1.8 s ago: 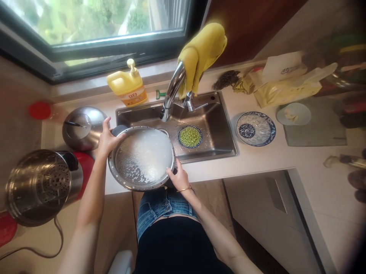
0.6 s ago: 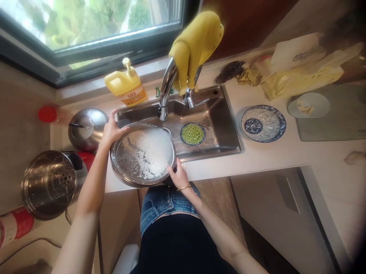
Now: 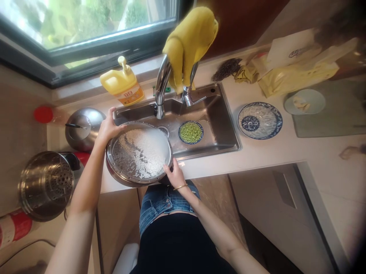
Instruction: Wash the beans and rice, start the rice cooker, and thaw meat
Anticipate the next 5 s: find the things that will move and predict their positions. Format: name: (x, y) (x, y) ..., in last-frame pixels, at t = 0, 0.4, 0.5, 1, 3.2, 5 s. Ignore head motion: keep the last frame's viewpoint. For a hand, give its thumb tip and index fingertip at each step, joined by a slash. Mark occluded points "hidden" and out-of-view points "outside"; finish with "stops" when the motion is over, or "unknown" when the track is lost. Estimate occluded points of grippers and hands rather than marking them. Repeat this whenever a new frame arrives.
left hand: (128, 126)/(115, 108) (128, 126)/(117, 109) (128, 126)/(117, 109) (127, 126)/(117, 108) (128, 123)/(120, 107) (132, 122)/(123, 105)

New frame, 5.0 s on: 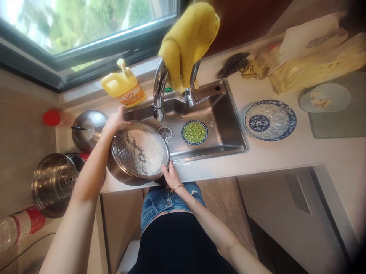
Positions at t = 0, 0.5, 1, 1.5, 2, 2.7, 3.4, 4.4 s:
right hand: (161, 165)/(163, 161) (161, 166)/(163, 162) (160, 166)/(162, 162) (160, 166)/(162, 162) (160, 167)/(162, 162) (160, 168)/(161, 164) (159, 169)/(160, 165) (159, 170)/(159, 168)

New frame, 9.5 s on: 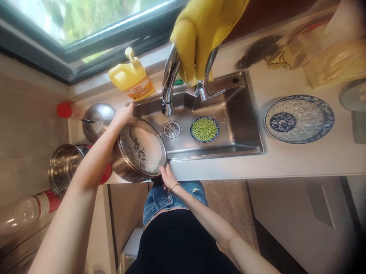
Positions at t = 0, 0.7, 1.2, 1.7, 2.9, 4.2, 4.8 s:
steel pot with strainer insert and rice: (140, 150) (140, 150) (140, 151) (147, 156) (217, 224) outside outside
left hand: (136, 121)/(133, 106) (137, 121)/(134, 106) (135, 122)/(132, 106) (120, 156)/(103, 155) (210, 209)/(202, 187) outside outside
right hand: (159, 165)/(160, 166) (160, 165)/(160, 166) (161, 165)/(161, 164) (174, 155)/(174, 137) outside outside outside/(133, 258)

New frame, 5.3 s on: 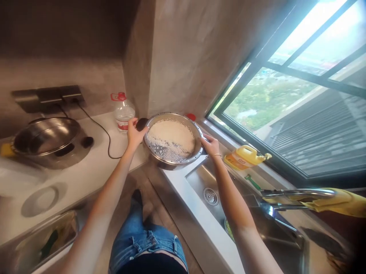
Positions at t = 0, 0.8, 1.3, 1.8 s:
right hand: (199, 138)/(199, 134) (194, 133)/(196, 131) (130, 95)/(135, 100) (120, 99)/(123, 98)

